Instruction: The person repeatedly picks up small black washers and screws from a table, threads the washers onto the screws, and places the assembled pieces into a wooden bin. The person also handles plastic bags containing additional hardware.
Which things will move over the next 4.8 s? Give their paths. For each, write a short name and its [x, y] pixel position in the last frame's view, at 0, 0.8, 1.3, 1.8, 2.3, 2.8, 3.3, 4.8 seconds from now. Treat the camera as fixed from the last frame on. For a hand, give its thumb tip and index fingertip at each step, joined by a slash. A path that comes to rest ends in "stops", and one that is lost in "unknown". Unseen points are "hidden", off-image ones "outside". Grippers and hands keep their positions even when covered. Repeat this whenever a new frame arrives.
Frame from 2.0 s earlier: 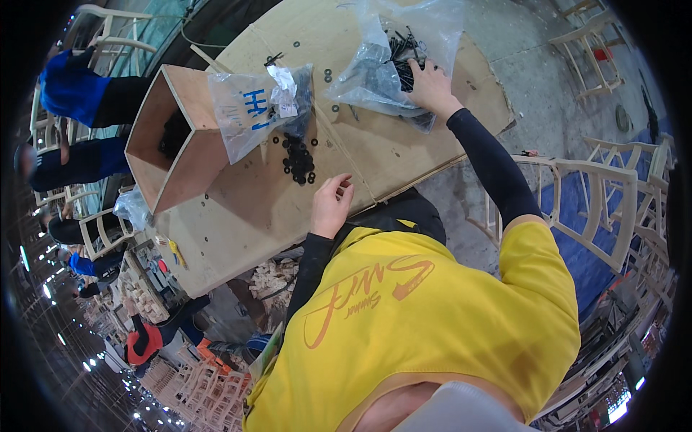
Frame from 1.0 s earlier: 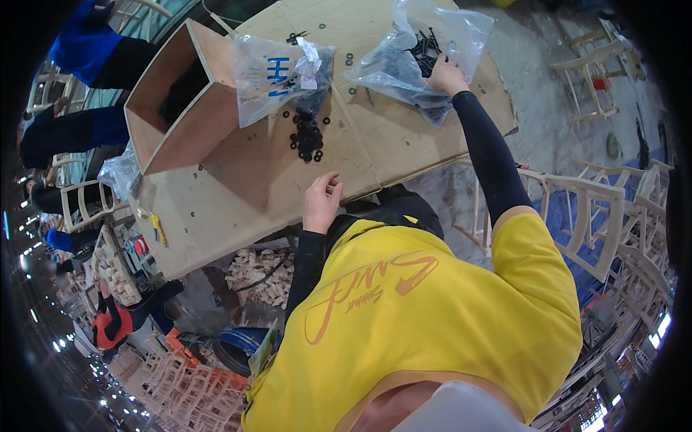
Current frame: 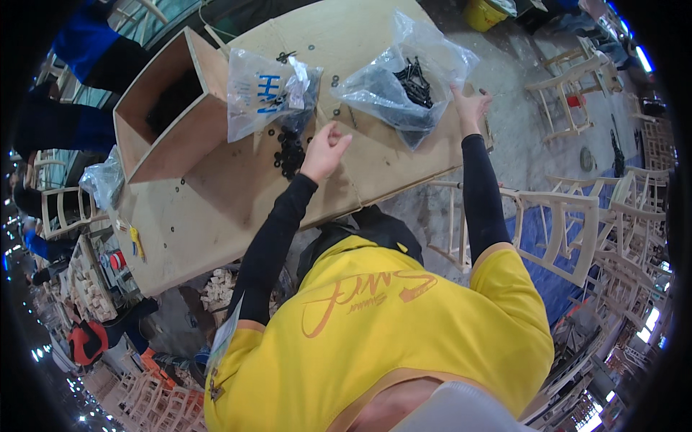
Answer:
large clear plastic bag: [405, 82] [410, 15] [389, 90] [383, 105] [393, 81] [391, 59] [388, 55] [397, 53]
bunch of black screws: [411, 84] [400, 29] [382, 65] [377, 67] [388, 71] hidden hidden hidden
left hand: [349, 139]/[334, 124] [365, 10]/[364, 14] [328, 90]/[341, 89] [349, 57]/[341, 58] [355, 27]/[352, 26] [352, 16]/[350, 13] [352, 14]/[352, 11] [348, 17]/[348, 17]
right hand: [454, 86]/[483, 89] [457, 17]/[449, 11] [447, 110]/[432, 97] [394, 44]/[399, 48] [424, 27]/[418, 25] [432, 10]/[425, 3] [434, 14]/[429, 6] [399, 53]/[400, 48]

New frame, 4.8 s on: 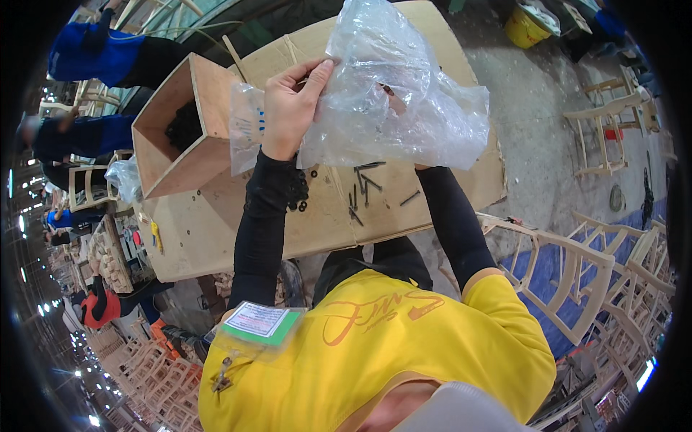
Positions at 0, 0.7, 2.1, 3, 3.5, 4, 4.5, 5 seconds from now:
large clear plastic bag: [395, 97] [361, 101] [310, 275] [304, 264] [408, 282] [505, 230] [500, 226] [540, 217]
left hand: [328, 67]/[333, 62] [251, 68]/[261, 63] [292, 241]/[296, 209] [278, 213]/[286, 206] [396, 185]/[419, 191] [482, 220]/[483, 173] [478, 217]/[472, 195] [463, 210]/[465, 195]
right hand: [404, 91]/[406, 84] [422, 130]/[426, 124] [401, 249]/[392, 213] [423, 240]/[421, 220] [374, 279]/[438, 233] [510, 230]/[507, 216] [504, 229]/[500, 210] [544, 231]/[548, 215]

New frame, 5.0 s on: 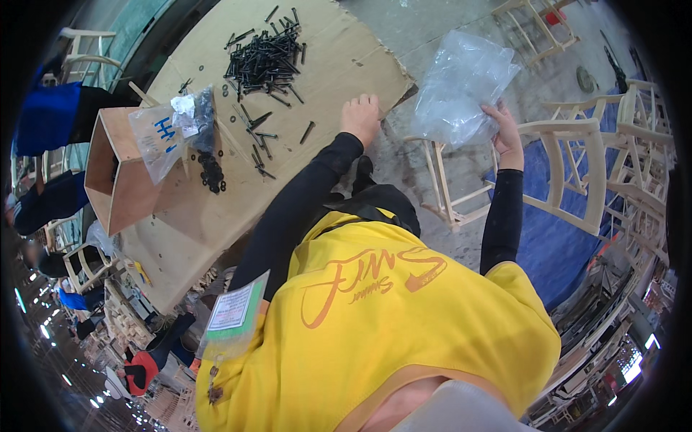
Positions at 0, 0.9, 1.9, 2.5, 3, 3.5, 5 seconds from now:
large clear plastic bag: [463, 89] [459, 75] [406, 73] stops
black screw: [307, 132] [307, 132] [307, 132] [309, 134] [297, 131] [255, 168] [235, 169]
left hand: [379, 122]/[371, 107] [397, 73]/[400, 70] [385, 101]/[390, 77] [272, 181]/[270, 176] [253, 160]/[245, 154] [226, 176]/[219, 173] [219, 174]/[220, 165]
right hand: [484, 107]/[485, 91] [480, 91]/[480, 77] [421, 42]/[427, 21] [322, 130]/[312, 124] [303, 136]/[304, 132] [261, 173]/[262, 166] [240, 171]/[240, 165]

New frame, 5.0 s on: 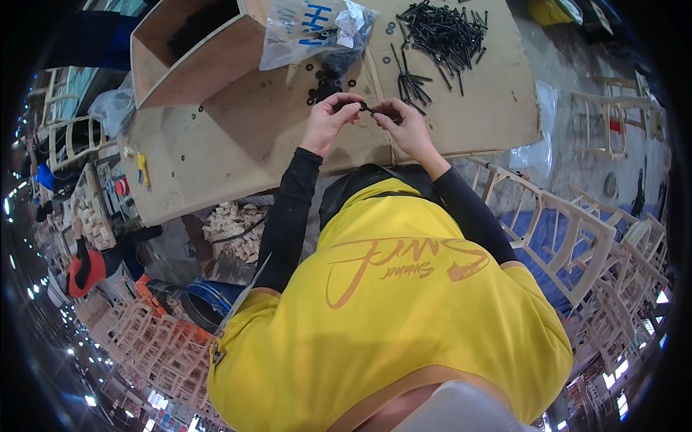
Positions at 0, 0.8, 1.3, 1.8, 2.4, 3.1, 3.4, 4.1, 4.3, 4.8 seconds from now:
black screw: hidden [408, 105] [399, 108] [383, 114] hidden hidden hidden hidden hidden hidden
black screw: hidden hidden hidden hidden [415, 92] [380, 105] [378, 109] hidden hidden hidden
black washer: hidden hidden [353, 94] [381, 114] hidden hidden hidden hidden hidden hidden
black washer: hidden hidden hidden hidden hidden hidden hidden [347, 99] [368, 98] [370, 99]
left hand: [356, 106]/[359, 98] [301, 62]/[295, 56] [344, 93]/[350, 85] [377, 113]/[373, 111] [224, 20]/[219, 9] [370, 97]/[371, 93] [371, 107]/[366, 103] [340, 84]/[344, 82] [364, 98]/[367, 97] [364, 98]/[365, 95]
right hand: [377, 117]/[377, 110] [404, 117]/[407, 104] [401, 104]/[402, 98] [389, 108]/[382, 103] [410, 93]/[415, 87] [383, 111]/[384, 104] [381, 114]/[381, 107] [393, 105]/[395, 98] [383, 109]/[384, 103] [379, 110]/[380, 103]

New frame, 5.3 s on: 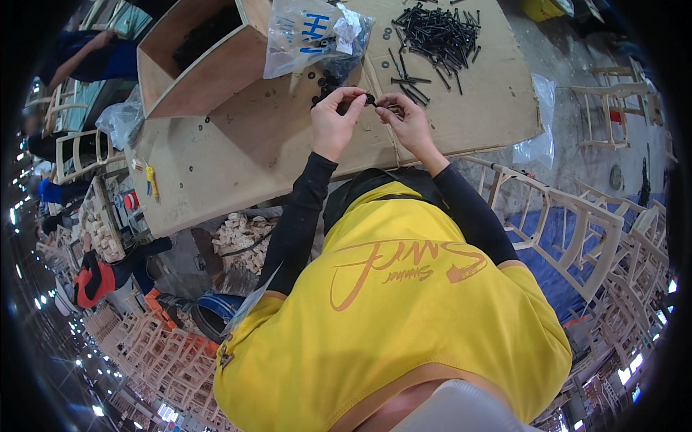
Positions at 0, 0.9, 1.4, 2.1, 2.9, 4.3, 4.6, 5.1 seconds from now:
black screw: hidden hidden hidden hidden [405, 95] [354, 84] hidden hidden
black screw: hidden hidden hidden hidden hidden [419, 92] [419, 94] [389, 97]
left hand: [363, 97]/[362, 96] [361, 100]/[366, 93] [361, 100]/[368, 97] [371, 113]/[369, 105] [341, 85]/[346, 79] [341, 83]/[335, 76] [184, 55]/[183, 44] [370, 93]/[370, 88]
right hand: [378, 111]/[379, 103] [380, 111]/[381, 104] [378, 114]/[378, 106] [378, 115]/[378, 109] [412, 102]/[414, 97] [387, 105]/[388, 98] [422, 100]/[425, 93] [397, 103]/[397, 96]

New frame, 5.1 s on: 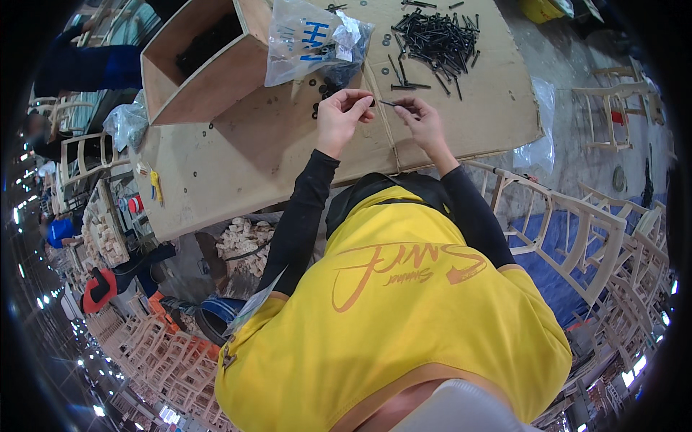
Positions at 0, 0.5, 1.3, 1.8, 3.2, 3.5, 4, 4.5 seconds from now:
black screw: hidden hidden [400, 110] [379, 109] hidden hidden hidden hidden
black screw: [402, 87] [402, 87] [402, 87] [402, 87] [401, 91] [402, 94] [393, 104] [373, 116]
black washer: hidden hidden hidden hidden [334, 132] [335, 129] [341, 116] [370, 117]
left hand: [369, 100]/[369, 96] [369, 100]/[369, 97] [243, 46]/[234, 43] [346, 98]/[351, 87] [300, 83]/[297, 76] [338, 134]/[335, 124] [332, 116]/[339, 114] [365, 115]/[367, 112]
right hand: [397, 109]/[397, 102] [388, 110]/[385, 106] [397, 115]/[399, 107] [390, 115]/[390, 110] [408, 95]/[407, 84] [408, 101]/[405, 92] [393, 108]/[387, 107] [377, 110]/[369, 105]

